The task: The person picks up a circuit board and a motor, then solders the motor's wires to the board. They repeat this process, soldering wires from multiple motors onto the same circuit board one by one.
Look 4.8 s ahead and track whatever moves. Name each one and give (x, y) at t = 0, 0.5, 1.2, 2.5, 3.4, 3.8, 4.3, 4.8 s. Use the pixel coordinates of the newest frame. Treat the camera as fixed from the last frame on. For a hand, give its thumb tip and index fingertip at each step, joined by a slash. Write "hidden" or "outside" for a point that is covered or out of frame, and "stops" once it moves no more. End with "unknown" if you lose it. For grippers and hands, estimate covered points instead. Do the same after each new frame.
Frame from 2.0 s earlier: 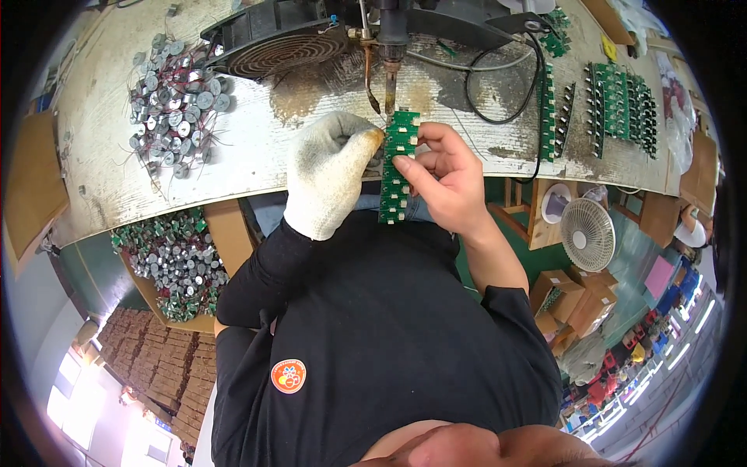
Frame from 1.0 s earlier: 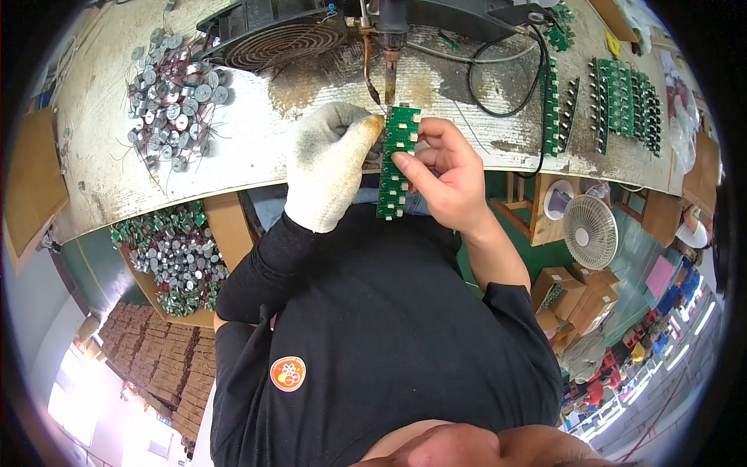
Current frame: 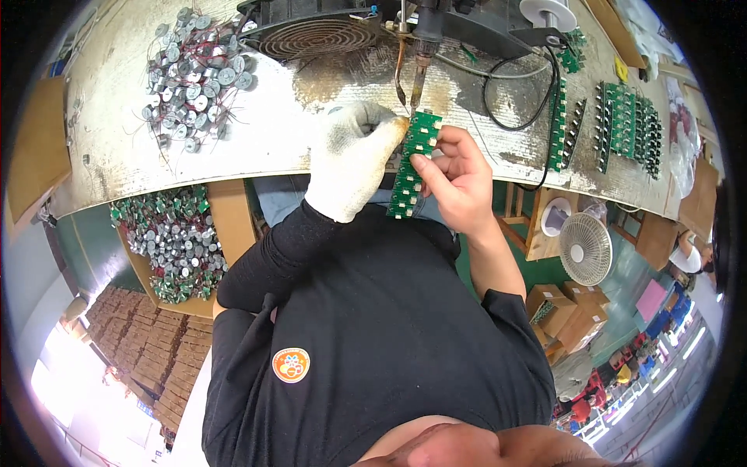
long green circuit board: (414, 165) (409, 164) (426, 138) (410, 146) stops
small silver motor with wires: (335, 112) (339, 95) (344, 75) (339, 74) (340, 70) stops
left hand: (399, 124)/(398, 128) (387, 124)/(382, 118) (243, 80)/(236, 72) (380, 142)/(374, 139) (392, 126)/(390, 132) (391, 130)/(390, 135) (390, 120)/(390, 127) (390, 121)/(389, 126)
right hand: (418, 162)/(425, 138) (416, 157)/(423, 135) (422, 140)/(434, 105) (412, 159)/(424, 116) (413, 162)/(427, 117) (411, 165)/(424, 121) stops

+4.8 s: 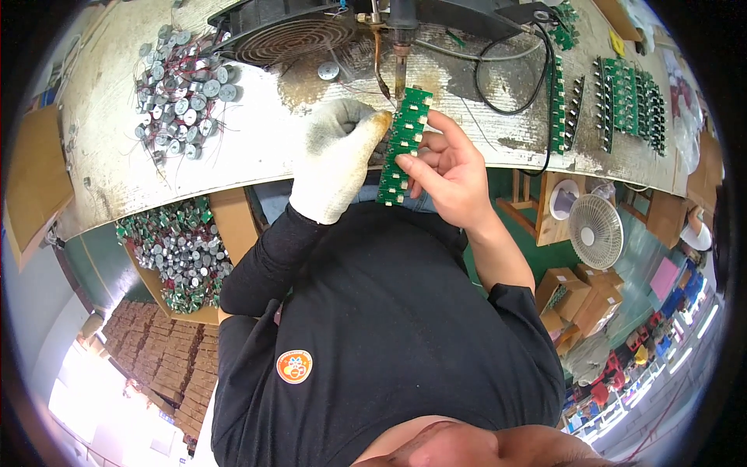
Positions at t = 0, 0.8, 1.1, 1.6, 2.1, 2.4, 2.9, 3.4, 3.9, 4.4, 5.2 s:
long green circuit board: (404, 145) (417, 125) (414, 126) (404, 123) (406, 127) (401, 126) (405, 127) stops
small silver motor with wires: hidden hidden hidden (253, 129) (272, 132) (285, 134) (307, 130) hidden hidden hidden hidden
left hand: (379, 117)/(379, 122) (263, 127)/(248, 118) (240, 109)/(225, 105) (238, 141)/(232, 126) (312, 132)/(304, 115) (346, 134)/(347, 126) (378, 134)/(380, 131) (378, 127)/(374, 120) (376, 118)/(378, 122) (377, 121)/(382, 119) (381, 122)/(382, 120)
right hand: (406, 163)/(415, 115) (410, 145)/(430, 91) (407, 146)/(427, 91) (397, 148)/(418, 92) (399, 156)/(419, 95) (398, 158)/(417, 95) (401, 159)/(421, 96) (401, 162)/(421, 95) (404, 160)/(425, 91) (403, 162)/(425, 95) (404, 163)/(423, 97)

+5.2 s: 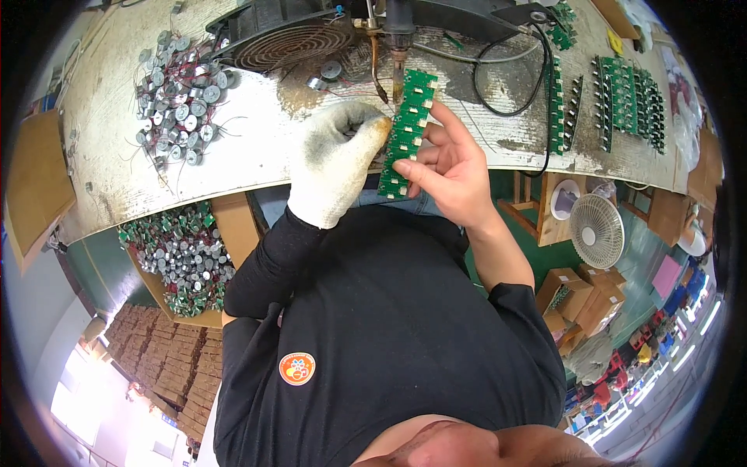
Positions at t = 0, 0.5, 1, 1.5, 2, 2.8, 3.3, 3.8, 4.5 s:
long green circuit board: (407, 133) (406, 133) (405, 133) (408, 135) (411, 121) (414, 114) (415, 107) (413, 114) (411, 112)
left hand: (381, 125)/(382, 124) (378, 124)/(382, 123) (375, 123)/(381, 125) (380, 122)/(384, 126) (357, 141)/(336, 93) (191, 95)/(186, 92) (246, 107)/(240, 92) (369, 138)/(368, 135) (374, 120)/(376, 123)
right hand: (405, 166)/(423, 100) (403, 167)/(420, 100) (403, 165)/(421, 99) (405, 166)/(424, 101) (405, 150)/(430, 91) (408, 142)/(431, 83) (406, 151)/(436, 82) (405, 163)/(432, 94) (404, 164)/(427, 94)

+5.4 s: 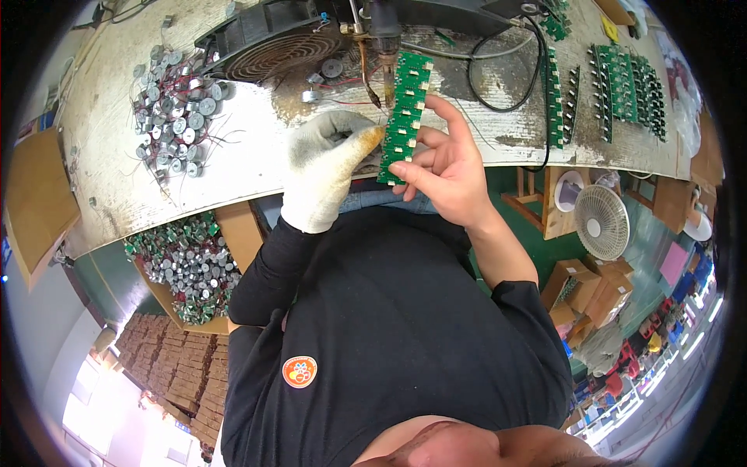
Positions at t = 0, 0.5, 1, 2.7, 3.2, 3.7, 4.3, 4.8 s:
long green circuit board: (405, 117) (406, 117) (407, 117) (413, 106) (406, 105) (406, 100) (411, 95) (412, 95)
left hand: (371, 130)/(373, 130) (373, 129)/(376, 126) (368, 123)/(375, 124) (225, 148)/(217, 144) (292, 139)/(289, 128) (364, 131)/(368, 134) (367, 122)/(371, 126) (368, 123)/(372, 125)
right hand: (401, 168)/(422, 97) (401, 169)/(420, 99) (401, 170)/(421, 98) (404, 148)/(425, 94) (398, 150)/(418, 93) (399, 150)/(416, 85) (404, 147)/(423, 82) (404, 150)/(424, 82)

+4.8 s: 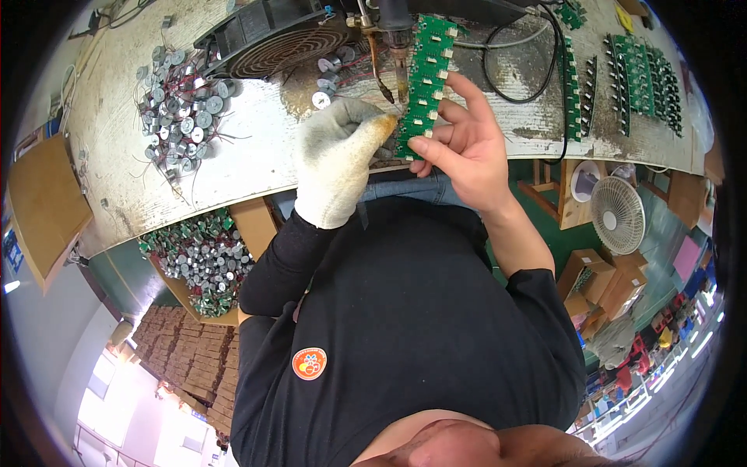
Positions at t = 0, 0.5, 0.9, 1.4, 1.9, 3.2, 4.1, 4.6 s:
small silver motor with wires: (321, 100) (321, 100) (322, 101) (322, 101) (318, 99) (311, 77) (309, 83) (312, 86)
left hand: (381, 118)/(385, 118) (383, 121)/(388, 123) (379, 119)/(388, 118) (379, 120)/(384, 112) (376, 121)/(383, 122) (221, 133)/(226, 114) (356, 134)/(356, 132) (388, 131)/(391, 134)
right hand: (420, 145)/(438, 73) (420, 145)/(438, 76) (417, 149)/(436, 79) (419, 150)/(439, 79) (414, 151)/(433, 81) (419, 124)/(439, 70) (417, 138)/(434, 75) (423, 138)/(441, 73)

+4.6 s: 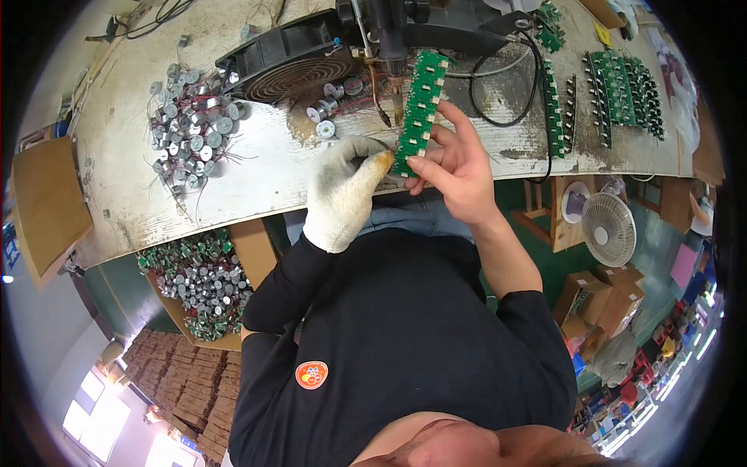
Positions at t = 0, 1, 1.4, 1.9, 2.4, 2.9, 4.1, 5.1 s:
long green circuit board: (420, 113) (425, 103) (425, 99) (427, 101) (425, 102) (425, 101) (441, 91) (435, 90)
small silver motor with wires: (334, 90) (343, 89) (344, 88) (349, 87) (347, 87) (348, 88) hidden hidden
small silver motor with wires: (328, 106) (341, 105) (342, 103) (345, 101) (345, 101) (345, 102) hidden hidden
small silver motor with wires: (316, 113) (327, 111) (328, 111) (332, 109) (332, 109) (333, 110) hidden hidden
small silver motor with wires: (326, 130) (330, 129) (329, 126) (333, 127) (333, 127) (332, 127) (338, 102) (335, 101)
left hand: (384, 155)/(387, 158) (383, 149)/(384, 153) (380, 142)/(384, 150) (380, 147)/(385, 149) (379, 149)/(387, 151) (381, 141)/(389, 142) (216, 182)/(205, 182) (194, 170)/(194, 150)
right hand: (417, 162)/(432, 102) (418, 153)/(434, 94) (418, 150)/(435, 90) (419, 152)/(437, 92) (419, 152)/(436, 92) (419, 155)/(436, 92) (433, 133)/(454, 83) (431, 131)/(448, 80)

